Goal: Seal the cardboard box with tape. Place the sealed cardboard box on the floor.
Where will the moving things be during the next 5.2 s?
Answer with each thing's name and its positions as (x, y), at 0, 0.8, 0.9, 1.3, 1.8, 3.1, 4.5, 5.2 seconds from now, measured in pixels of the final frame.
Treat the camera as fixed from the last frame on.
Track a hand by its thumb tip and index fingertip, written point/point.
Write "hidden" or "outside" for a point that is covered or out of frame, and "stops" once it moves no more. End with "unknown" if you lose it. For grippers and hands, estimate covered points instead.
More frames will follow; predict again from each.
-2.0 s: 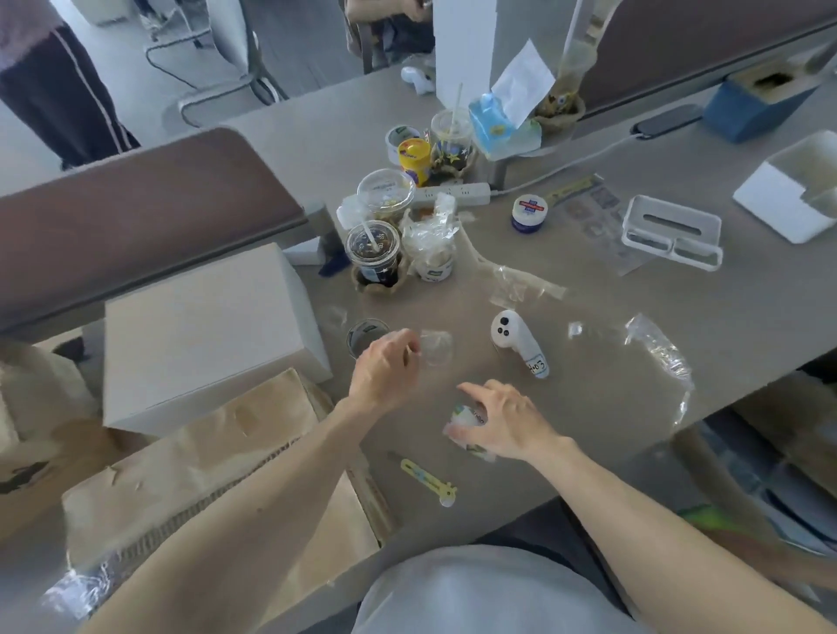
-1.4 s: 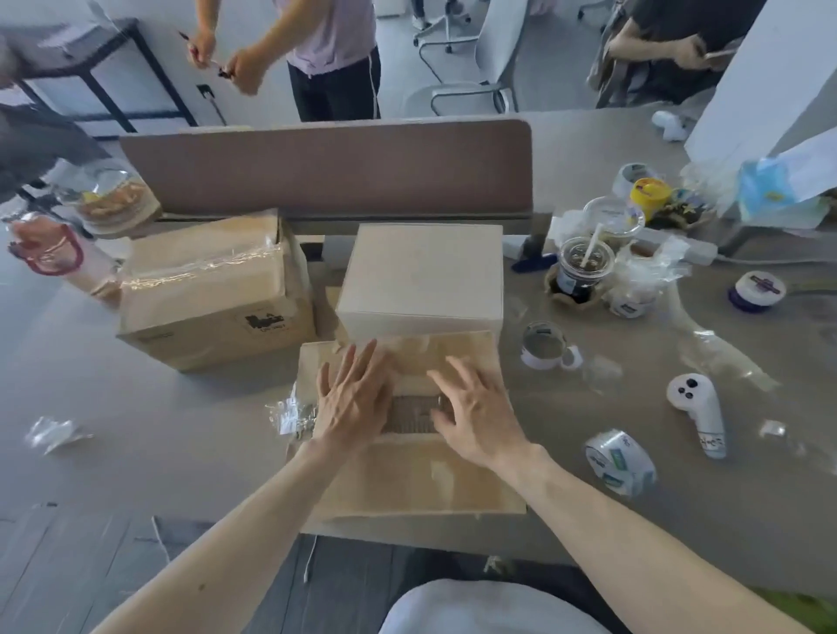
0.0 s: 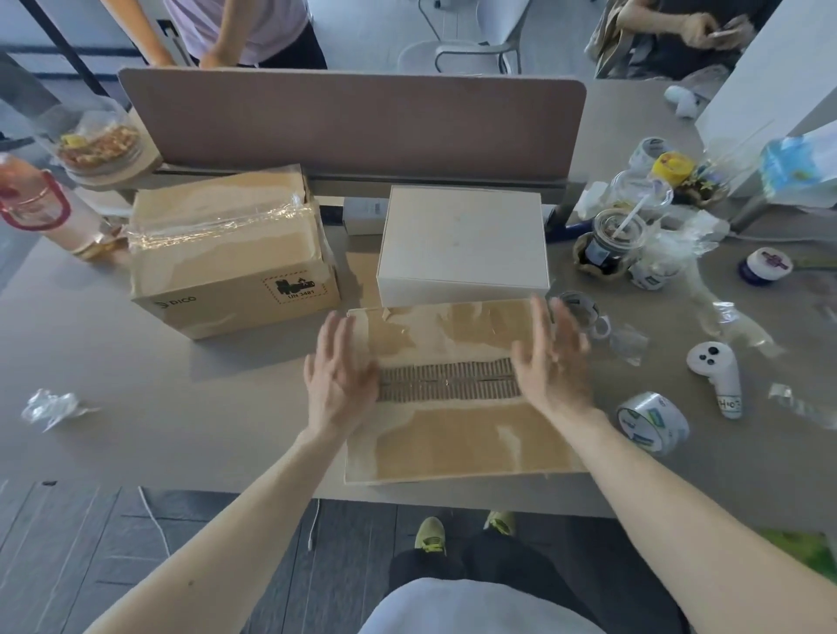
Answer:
cardboard box with exposed corrugated strip: (451, 390) (460, 390) (461, 390) (422, 406) (177, 532) outside outside outside
left hand: (379, 354)/(352, 316) (430, 407)/(395, 343) (432, 408)/(396, 345) (394, 435)/(337, 382) (133, 606)/(9, 580) outside outside outside
right hand: (513, 343)/(535, 295) (503, 397)/(518, 343) (495, 404)/(514, 340) (470, 412)/(464, 336) (225, 514)/(205, 412) outside outside outside

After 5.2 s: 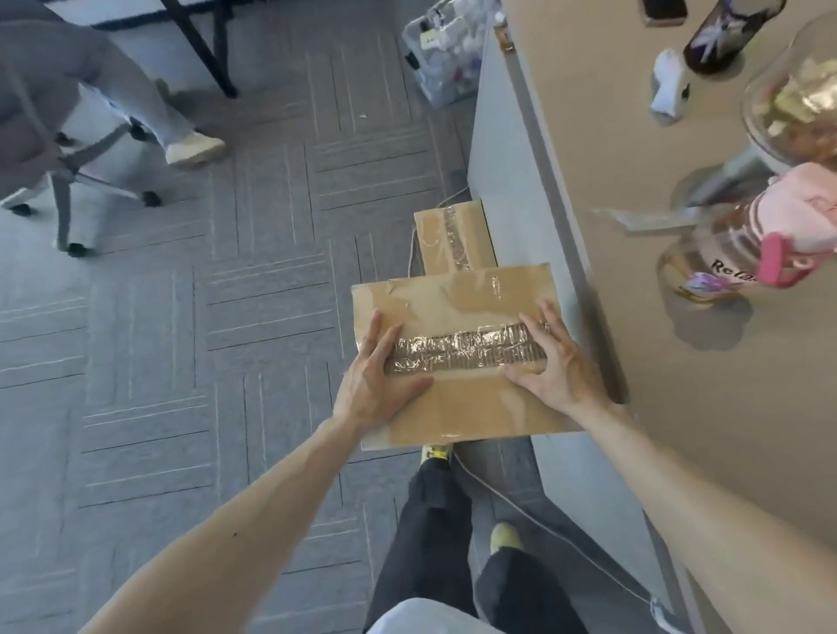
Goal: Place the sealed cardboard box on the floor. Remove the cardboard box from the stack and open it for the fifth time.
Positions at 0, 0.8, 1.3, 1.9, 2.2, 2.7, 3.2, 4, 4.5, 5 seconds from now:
cardboard box with exposed corrugated strip: (463, 356) (457, 317) (457, 321) (502, 338) stops
left hand: (434, 377)/(399, 317) (433, 329)/(410, 285) (436, 325)/(414, 286) outside/(815, 466) outside outside outside outside outside outside
right hand: (501, 367)/(521, 311) (484, 327)/(501, 282) (495, 324)/(512, 290) outside outside outside outside outside outside outside

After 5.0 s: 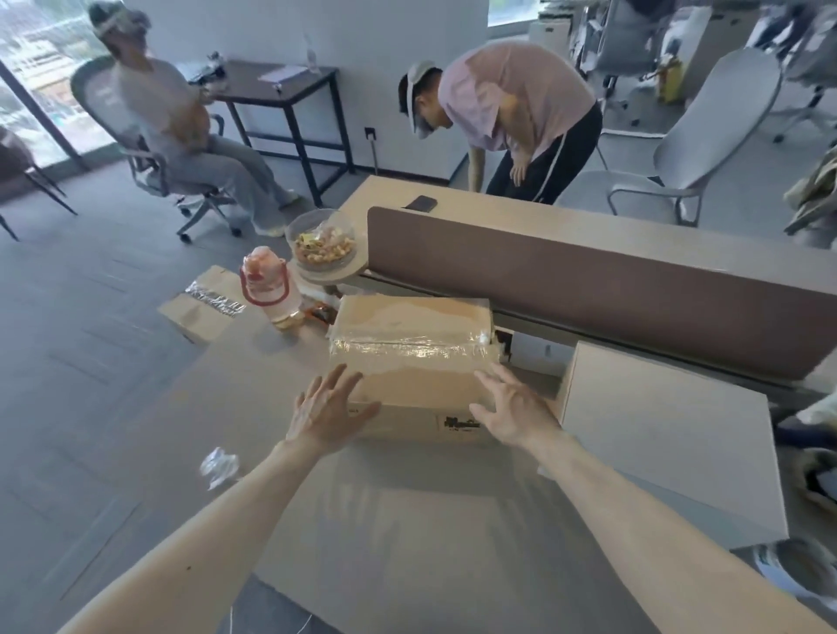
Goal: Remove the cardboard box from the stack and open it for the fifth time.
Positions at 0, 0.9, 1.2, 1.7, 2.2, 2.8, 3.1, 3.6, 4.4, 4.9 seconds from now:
cardboard box with black printed logo: (416, 366) (411, 388) (416, 450) (425, 514) (433, 511) (427, 513) (423, 480) (419, 508) (428, 530) (426, 530)
left hand: (381, 403)/(361, 373) (369, 379)/(350, 348) (373, 454)/(352, 409) (389, 550)/(365, 480) (398, 517)/(410, 454) (384, 456)/(404, 430) (371, 380)/(384, 345) (385, 426)/(378, 393) (415, 508)/(416, 512) (394, 500)/(386, 502)
right hand: (470, 402)/(476, 366) (443, 400)/(469, 358) (458, 478)/(484, 427) (489, 565)/(501, 524) (459, 572)/(475, 520) (440, 558)/(460, 502) (433, 549)/(454, 481) (476, 628)/(490, 619) (435, 572)/(443, 543) (486, 548)/(461, 518)

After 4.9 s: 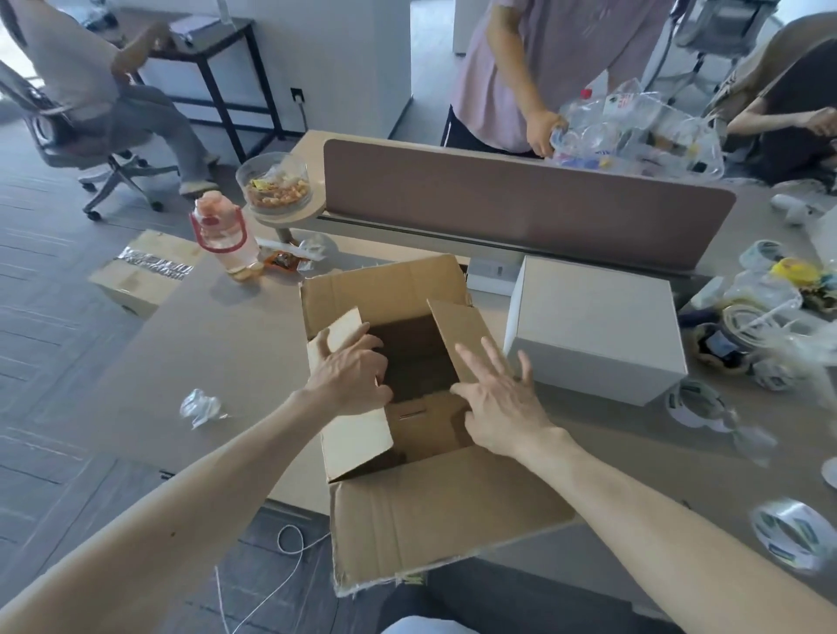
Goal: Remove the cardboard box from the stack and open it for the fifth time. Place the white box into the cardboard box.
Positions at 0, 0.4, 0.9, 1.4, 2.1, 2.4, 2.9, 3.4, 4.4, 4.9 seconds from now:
cardboard box with black printed logo: (416, 418) (409, 407) (377, 411) (347, 409) (334, 368) stops
white box: (595, 328) (595, 328) (595, 328) (595, 328) (595, 328) (592, 320) (598, 320) (668, 290) (370, 318) (326, 354)
left hand: (389, 385)/(382, 387) (315, 399)/(315, 364) (278, 432)/(289, 385) (315, 382)/(295, 345) (563, 318)/(543, 288) (585, 316)/(564, 283) (591, 318)/(565, 276) (661, 294)/(631, 240) (351, 330)/(308, 266) (300, 364)/(262, 309)
right hand: (473, 405)/(449, 390) (552, 377)/(548, 346) (475, 419)/(494, 359) (456, 408)/(475, 363) (630, 334)/(647, 311) (630, 332)/(643, 308) (631, 330)/(648, 305) (702, 311)/(730, 277) (406, 341)/(437, 284) (358, 362)/(385, 303)

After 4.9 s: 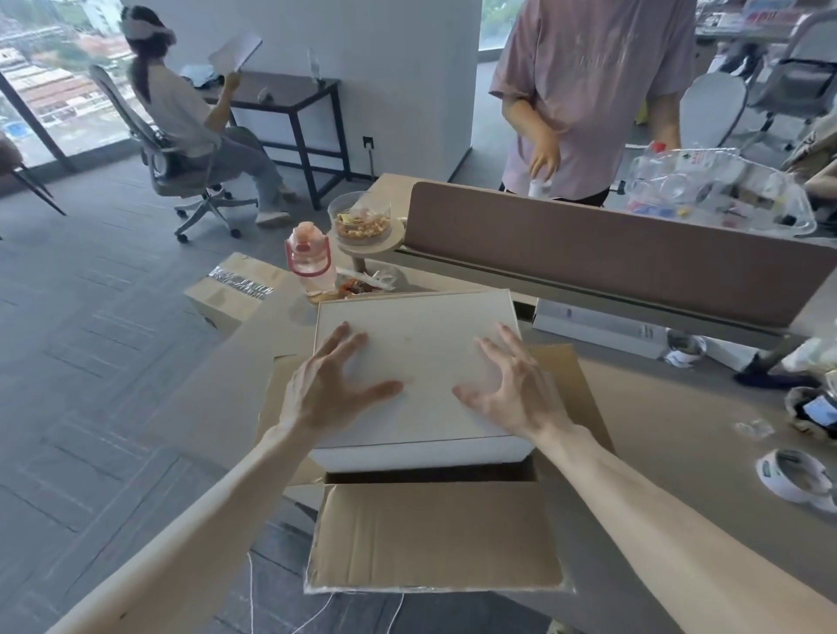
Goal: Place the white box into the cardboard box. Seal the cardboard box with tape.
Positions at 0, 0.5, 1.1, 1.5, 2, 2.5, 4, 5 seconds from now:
cardboard box with black printed logo: (429, 484) (429, 484) (429, 484) (578, 448) (596, 449) (575, 449) (669, 490) (698, 509)
white box: (421, 376) (457, 417) (556, 423) (560, 426) (560, 426) (560, 426) hidden hidden
left hand: (399, 382)/(363, 329) (441, 425)/(408, 372) (524, 426)/(507, 402) (468, 397)/(423, 350) (476, 360)/(457, 318) (480, 437)/(490, 418) (577, 425)/(586, 406) (771, 533)/(735, 469)
right hand: (453, 387)/(478, 333) (485, 436)/(509, 391) (610, 457)/(626, 425) (688, 462)/(741, 446) (677, 410)/(683, 388) (676, 555)/(642, 491) (768, 554)/(774, 546) outside

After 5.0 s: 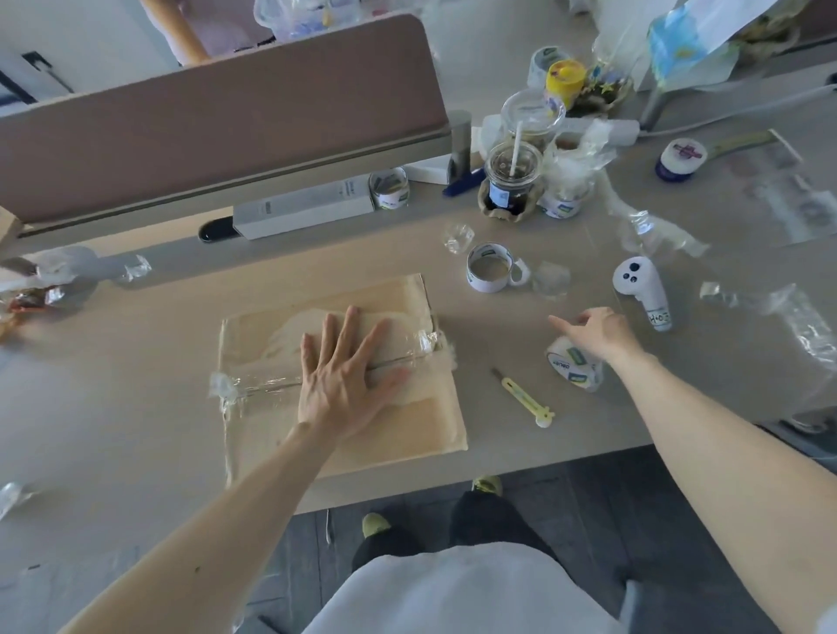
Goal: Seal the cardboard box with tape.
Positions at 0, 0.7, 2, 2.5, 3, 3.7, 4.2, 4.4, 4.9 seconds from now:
clear tape roll with green and white label: (575, 363) (578, 366) (270, 367) (245, 374) (248, 372) (299, 370) (309, 367) (365, 343) (398, 343)
left hand: (402, 366)/(381, 317) (407, 365)/(381, 317) (197, 370)/(199, 390) (228, 388)/(227, 408) (208, 388)/(206, 361) (283, 411)/(248, 336) (319, 396)/(270, 330) (323, 394)/(273, 332) (377, 385)/(323, 321)
right hand: (549, 317)/(577, 327) (546, 341)/(565, 346) (258, 353)/(306, 342) (235, 369)/(268, 343) (235, 361)/(273, 348) (285, 350)/(348, 333) (310, 343)/(380, 346) (344, 324)/(409, 319) (395, 321)/(456, 327)

